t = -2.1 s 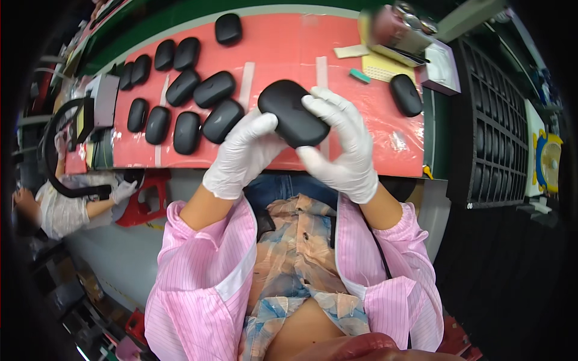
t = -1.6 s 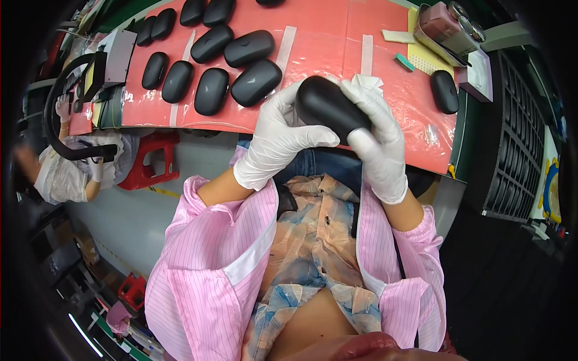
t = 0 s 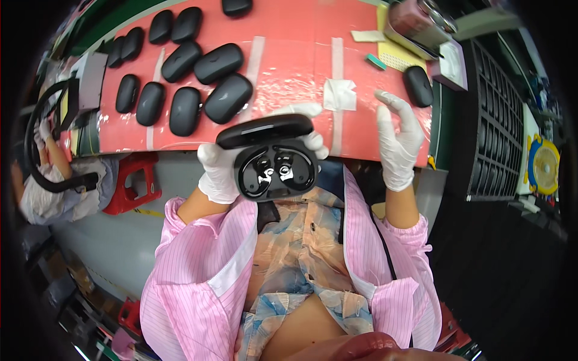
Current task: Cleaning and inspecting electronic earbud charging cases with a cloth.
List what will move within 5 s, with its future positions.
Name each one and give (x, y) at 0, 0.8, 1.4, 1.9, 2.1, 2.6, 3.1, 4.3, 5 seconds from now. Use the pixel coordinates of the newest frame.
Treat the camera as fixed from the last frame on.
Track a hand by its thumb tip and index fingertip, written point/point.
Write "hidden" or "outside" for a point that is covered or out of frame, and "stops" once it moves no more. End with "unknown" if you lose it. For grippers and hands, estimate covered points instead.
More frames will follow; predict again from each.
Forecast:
black earbud charging case: (273, 161) (124, 184) (139, 180) (203, 117) (217, 122) (228, 127) (234, 123) (264, 130) (274, 116)
small white cleaning cloth: (340, 94) (331, 82) (442, 6) (437, 6) (277, 61) (255, 138) (283, 121) (260, 125) (327, 78)
left hand: (187, 152)/(310, 117) (109, 168)/(113, 166) (103, 200)/(134, 145) (151, 120)/(217, 58) (160, 116)/(232, 61) (172, 118)/(242, 67) (172, 108)/(245, 69) (225, 84)/(269, 82) (258, 99)/(280, 97)
right hand: (381, 111)/(382, 96) (365, 86)/(361, 74) (443, 12)/(439, 5) (443, 11)/outside (333, 64)/(308, 44) (297, 125)/(276, 123) (315, 121)/(301, 112) (304, 117)/(285, 109) (337, 87)/(332, 74)

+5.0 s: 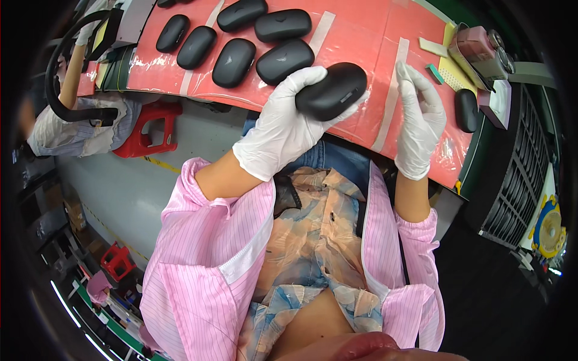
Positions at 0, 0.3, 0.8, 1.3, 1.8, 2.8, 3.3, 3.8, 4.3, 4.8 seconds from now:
black earbud charging case: (331, 91) (332, 105) (342, 88) (356, 89) (348, 88) (333, 72) (336, 99) (319, 93) (311, 92) (453, 120)
small white cleaning cloth: (401, 70) (365, 82) (372, 87) (375, 82) (378, 76) (330, 115) (345, 58) (395, 65) (399, 90) (400, 112)
left hand: (322, 69)/(342, 75) (317, 79)/(345, 89) (339, 105)/(338, 45) (360, 108)/(356, 36) (354, 107)/(348, 35) (298, 43)/(336, 51) (318, 40)/(351, 70) (299, 33)/(376, 55) (292, 31)/(378, 45) (344, 75)/(337, 34)
right hand: (400, 83)/(397, 70) (370, 106)/(358, 85) (374, 94)/(366, 75) (369, 99)/(359, 84) (377, 87)/(368, 67) (345, 123)/(329, 113) (370, 86)/(349, 65) (397, 90)/(390, 65) (392, 144)/(388, 128) (446, 133)/(455, 114)

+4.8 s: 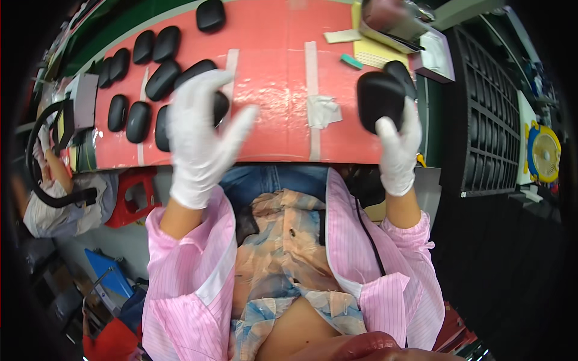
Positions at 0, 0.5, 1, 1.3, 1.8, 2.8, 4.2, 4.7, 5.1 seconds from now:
black earbud charging case: (380, 101) (375, 95) (520, 137) hidden hidden hidden hidden hidden hidden
black earbud charging case: (402, 77) (393, 77) (527, 139) hidden hidden hidden hidden hidden hidden
black earbud charging case: (218, 108) (213, 118) (214, 115) (258, 108) (294, 115) (264, 115) (123, 185) (118, 187) (142, 180)
small white cleaning cloth: (323, 111) (323, 111) (323, 111) (323, 111) (323, 111) (323, 111) (327, 104) (323, 108) (243, 115)
left hand: (249, 110)/(229, 76) (222, 134)/(206, 97) (229, 135)/(215, 95) (268, 133)/(246, 95) (301, 149)/(289, 108) (265, 165)/(252, 114) (110, 194)/(120, 177) (104, 195)/(108, 192) (103, 224)/(126, 143)
right hand: (377, 117)/(382, 93) (381, 104)/(391, 90) (515, 133)/(523, 136) (503, 143)/(511, 143) (489, 110)/(496, 98) (276, 159)/(275, 140) (336, 111)/(331, 99) (334, 113)/(328, 101) (274, 118)/(258, 111)

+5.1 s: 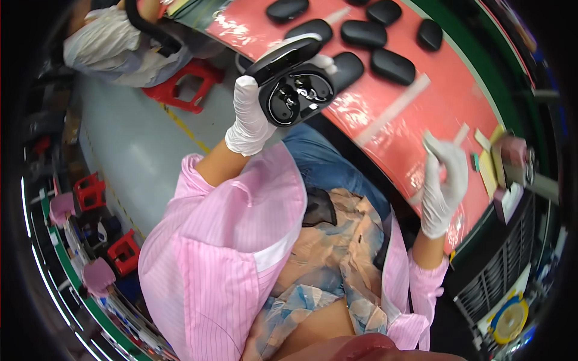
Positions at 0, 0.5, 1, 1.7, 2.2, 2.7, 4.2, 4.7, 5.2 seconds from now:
black earbud charging case: (294, 86) (389, 126) (391, 131) (394, 136) (394, 141) (401, 147) (418, 145) (405, 149) (403, 128)
small white cleaning cloth: (428, 139) (404, 144) (387, 150) (446, 134) (448, 111) (449, 148) (426, 151) (459, 136) (405, 157)
left hand: (228, 79)/(312, 42) (379, 87)/(426, 98) (397, 87)/(422, 99) (394, 77)/(421, 121) (393, 84)/(419, 128) (401, 102)/(418, 125) (411, 153)/(440, 104) (418, 138)/(427, 132) (406, 96)/(421, 115)
right hand: (432, 157)/(431, 144) (421, 164)/(416, 142) (403, 164)/(393, 147) (443, 147)/(445, 132) (450, 131)/(449, 115) (446, 157)/(446, 145) (427, 166)/(430, 146) (446, 149)/(457, 129) (398, 167)/(398, 161)

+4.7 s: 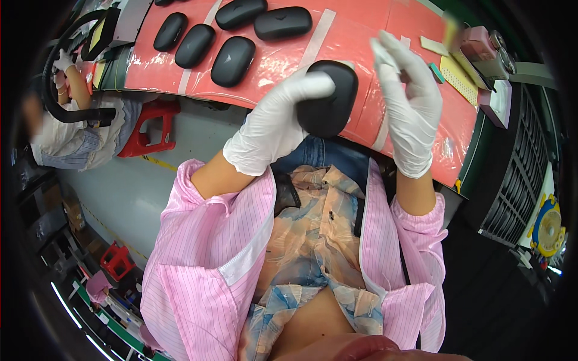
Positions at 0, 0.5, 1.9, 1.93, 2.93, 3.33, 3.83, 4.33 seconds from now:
black earbud charging case: (327, 99) (313, 79) (302, 86) (304, 86) (460, 133) (458, 142) (467, 132) (467, 132)
small white cleaning cloth: (380, 52) (333, 107) (305, 134) (302, 137) (386, 86) stops
left hand: (326, 83)/(344, 68) (290, 47)/(321, 56) (268, 41)/(357, 47) (270, 39)/(356, 41) outside unknown
right hand: (375, 75)/(374, 46) (335, 121)/(323, 117) (336, 125)/(311, 113) (334, 138)/(307, 130) (465, 139)/(482, 131) (463, 151)/(479, 146) (467, 149)/(486, 146) (396, 75)/(426, 29)

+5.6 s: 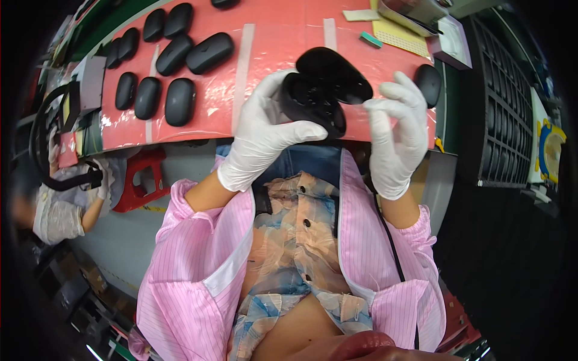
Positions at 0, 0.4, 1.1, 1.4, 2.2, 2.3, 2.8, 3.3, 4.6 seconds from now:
black earbud charging case: (323, 93) (303, 139) (171, 181) (170, 171) (126, 165) (125, 168) (128, 174) (144, 96) (219, 98)
small white cleaning cloth: (323, 73) (323, 73) (303, 68) (291, 73) (300, 77) (330, 51) outside (363, 4) (261, 93)
left hand: (323, 131)/(306, 75) (254, 94)/(314, 111) (157, 171)/(220, 145) (161, 168)/(188, 146) (116, 161)/(120, 158) (114, 173)/(122, 163) (106, 188)/(143, 136) (108, 97)/(189, 33) (114, 90)/(223, 28)
right hand: (374, 110)/(375, 104) (422, 126)/(421, 117) (310, 76)/(305, 66) (306, 79)/(294, 68) (316, 82)/(304, 71) (345, 57)/(335, 45) outside (377, 15)/(367, 4) (287, 97)/(263, 88)

